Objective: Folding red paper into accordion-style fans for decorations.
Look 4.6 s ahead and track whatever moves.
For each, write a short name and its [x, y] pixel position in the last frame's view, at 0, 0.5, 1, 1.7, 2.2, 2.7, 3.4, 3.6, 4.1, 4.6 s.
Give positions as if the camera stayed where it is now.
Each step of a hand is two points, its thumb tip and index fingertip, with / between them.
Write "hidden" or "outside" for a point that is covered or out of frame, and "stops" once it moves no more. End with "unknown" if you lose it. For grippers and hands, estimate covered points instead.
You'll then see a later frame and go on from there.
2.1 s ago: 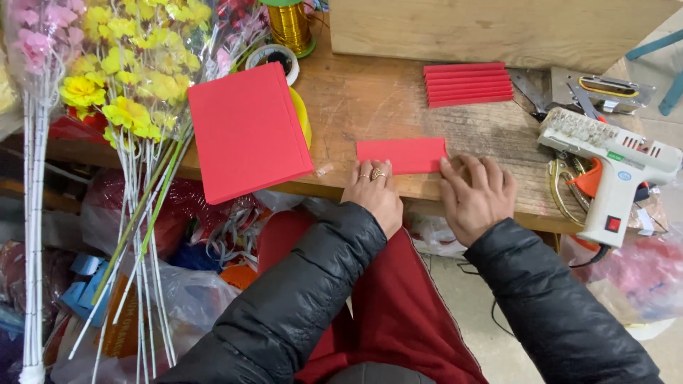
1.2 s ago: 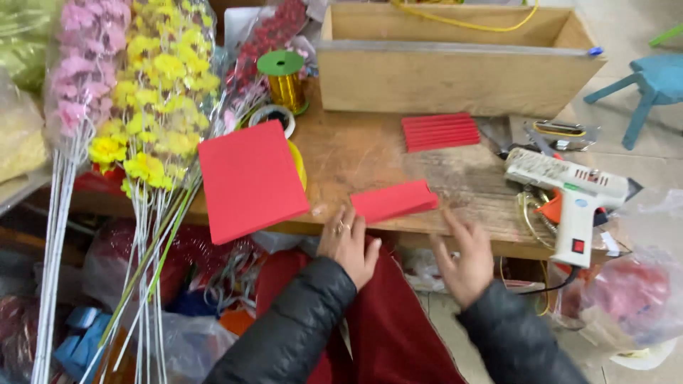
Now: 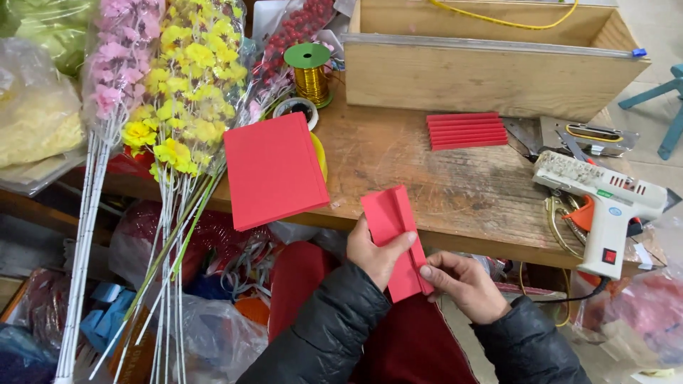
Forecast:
red accordion-folded paper: [396, 242] [405, 254] [411, 180] [404, 192] [403, 193] [399, 191] [398, 190] [397, 192] [398, 193] [437, 219]
left hand: [411, 231]/[393, 218] [362, 193]/[369, 193] [397, 194]/[399, 191] [392, 203]/[393, 196] [392, 203]/[391, 197] [395, 215]/[393, 192] [406, 221]/[395, 190] [445, 230]/[428, 198] [378, 230]/[362, 197] [413, 248]/[415, 239]
right hand: [423, 270]/[424, 279] [435, 273]/[436, 282] [439, 195]/[434, 190] [422, 198]/[423, 191] [424, 198]/[425, 192] [404, 214]/[407, 194] [440, 211]/[436, 191] [440, 215]/[435, 191] [443, 217]/[443, 189] [427, 234]/[422, 233]

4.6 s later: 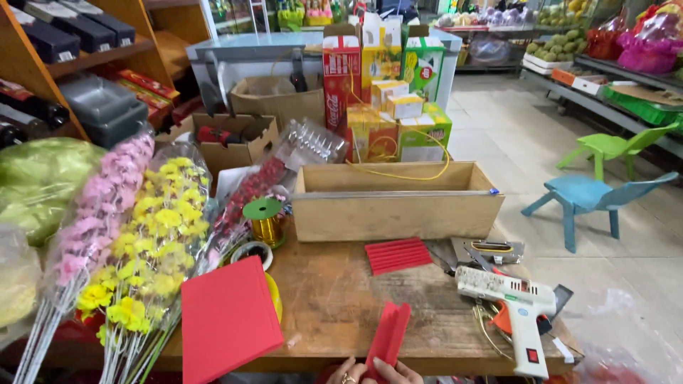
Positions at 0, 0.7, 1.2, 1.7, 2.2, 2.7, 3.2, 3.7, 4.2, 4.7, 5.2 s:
red accordion-folded paper: [387, 339] [371, 317] [371, 326] [369, 324] [369, 325] [370, 323] [368, 324] [375, 323] [370, 325] [348, 326] [348, 328]
left hand: [371, 375]/[371, 365] [359, 331]/[361, 327] [362, 330]/[362, 326] [361, 329]/[360, 321] [361, 329]/[361, 325] [363, 334]/[361, 329] [360, 333]/[358, 328] [360, 336]/[361, 327] [415, 353]/[398, 321] [386, 373]/[375, 324] [365, 380]/[353, 325]
right hand: [379, 357]/[376, 357] [389, 330]/[382, 311] [381, 324]/[386, 321] [382, 320]/[385, 315] [382, 322]/[386, 317] [386, 328]/[383, 318] [379, 340]/[375, 322] [381, 343]/[380, 320] [414, 341]/[409, 315] [380, 348]/[375, 319] [379, 351]/[374, 323]

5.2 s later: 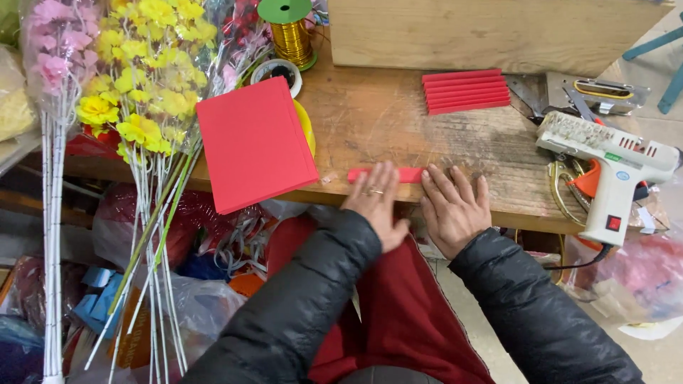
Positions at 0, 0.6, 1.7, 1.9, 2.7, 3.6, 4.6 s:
red accordion-folded paper: [391, 175] [394, 199] [419, 179] [421, 181] [416, 180] [421, 185] [447, 66]
left hand: [403, 226]/[395, 172] [379, 205]/[368, 165] [407, 176]/[409, 175] [407, 182]/[404, 182] [396, 207]/[412, 181] [407, 237]/[395, 180] [376, 248]/[351, 216]
right hand: [424, 201]/[423, 173] [428, 207]/[431, 203] [430, 178]/[436, 175] [431, 183]/[438, 182] [420, 202]/[420, 185] [463, 206]/[459, 189] [543, 76]/[576, 26]

